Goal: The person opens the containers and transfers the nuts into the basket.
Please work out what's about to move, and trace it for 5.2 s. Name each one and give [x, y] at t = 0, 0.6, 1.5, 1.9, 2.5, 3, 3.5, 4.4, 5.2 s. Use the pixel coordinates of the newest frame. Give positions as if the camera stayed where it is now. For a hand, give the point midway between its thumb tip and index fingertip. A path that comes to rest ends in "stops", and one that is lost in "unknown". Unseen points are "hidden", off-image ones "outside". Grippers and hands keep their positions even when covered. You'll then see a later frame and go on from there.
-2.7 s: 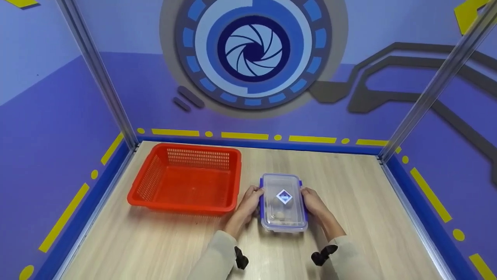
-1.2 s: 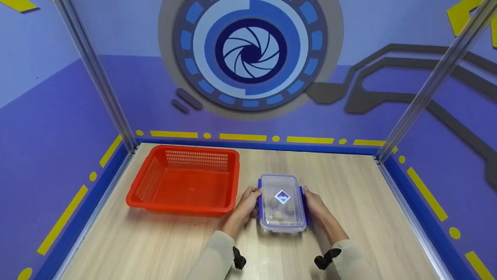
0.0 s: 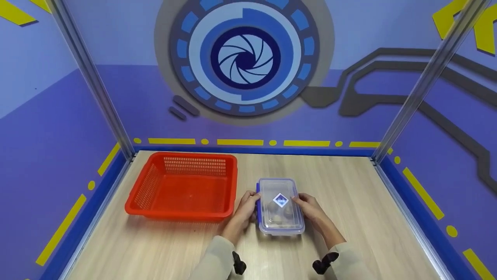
right hand: [296, 198] [296, 199] [299, 200] [300, 201] [299, 200] [300, 200] [304, 199] [304, 207] [304, 209]

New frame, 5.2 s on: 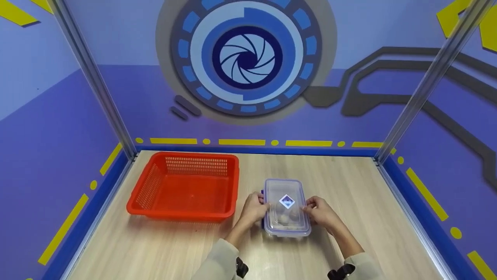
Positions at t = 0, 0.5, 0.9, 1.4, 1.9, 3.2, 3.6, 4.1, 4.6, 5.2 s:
clear plastic lid with blue rim: [287, 205] [287, 205] [287, 206] [287, 205] [288, 201] [302, 187] [308, 183] [317, 180] [322, 180] [334, 176]
left hand: [269, 204] [269, 204] [269, 204] [270, 204] [271, 200] [283, 184] [289, 180] [297, 176] [303, 172] [310, 172]
right hand: [306, 210] [306, 210] [307, 209] [307, 210] [308, 208] [323, 192] [329, 189] [338, 185] [345, 184] [360, 182]

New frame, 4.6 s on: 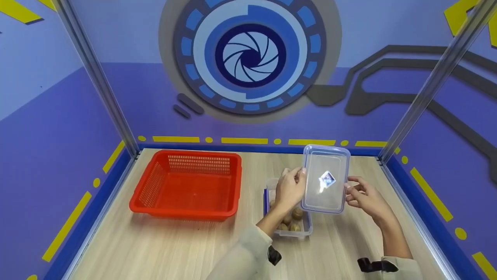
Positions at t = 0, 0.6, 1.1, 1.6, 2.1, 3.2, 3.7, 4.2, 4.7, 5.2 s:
clear plastic lid with blue rim: [325, 180] [337, 176] [337, 190] [342, 199] [350, 204] [356, 213] [351, 217] stops
left hand: [306, 171] [313, 171] [314, 185] [322, 199] [331, 207] [334, 217] stops
right hand: [349, 183] [363, 182] [358, 192] [364, 201] [371, 206] [375, 216] [372, 219] stops

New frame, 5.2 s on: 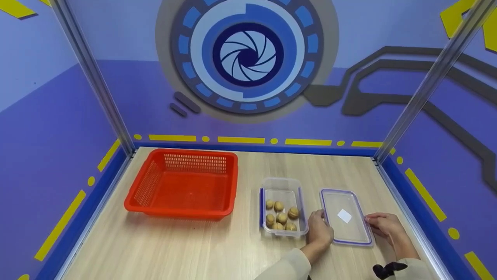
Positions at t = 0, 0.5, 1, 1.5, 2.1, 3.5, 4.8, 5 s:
left hand: [327, 219] [334, 221] [346, 214] [311, 202] [282, 196] [276, 202] stops
right hand: [367, 221] [366, 219] [362, 205] [341, 194] [318, 197] [304, 204] stops

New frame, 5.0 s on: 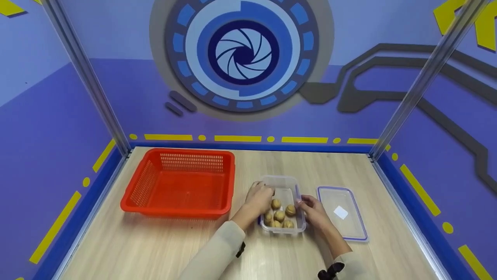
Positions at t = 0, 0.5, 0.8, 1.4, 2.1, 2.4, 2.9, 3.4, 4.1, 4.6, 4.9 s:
walnut: hidden [273, 200] [277, 196] [270, 186] [223, 174] [219, 177] [218, 179] [216, 198] stops
left hand: [274, 199] [277, 198] [283, 197] [276, 186] [229, 173] [223, 176] [222, 178] [222, 177] [251, 177] [275, 189] [283, 196]

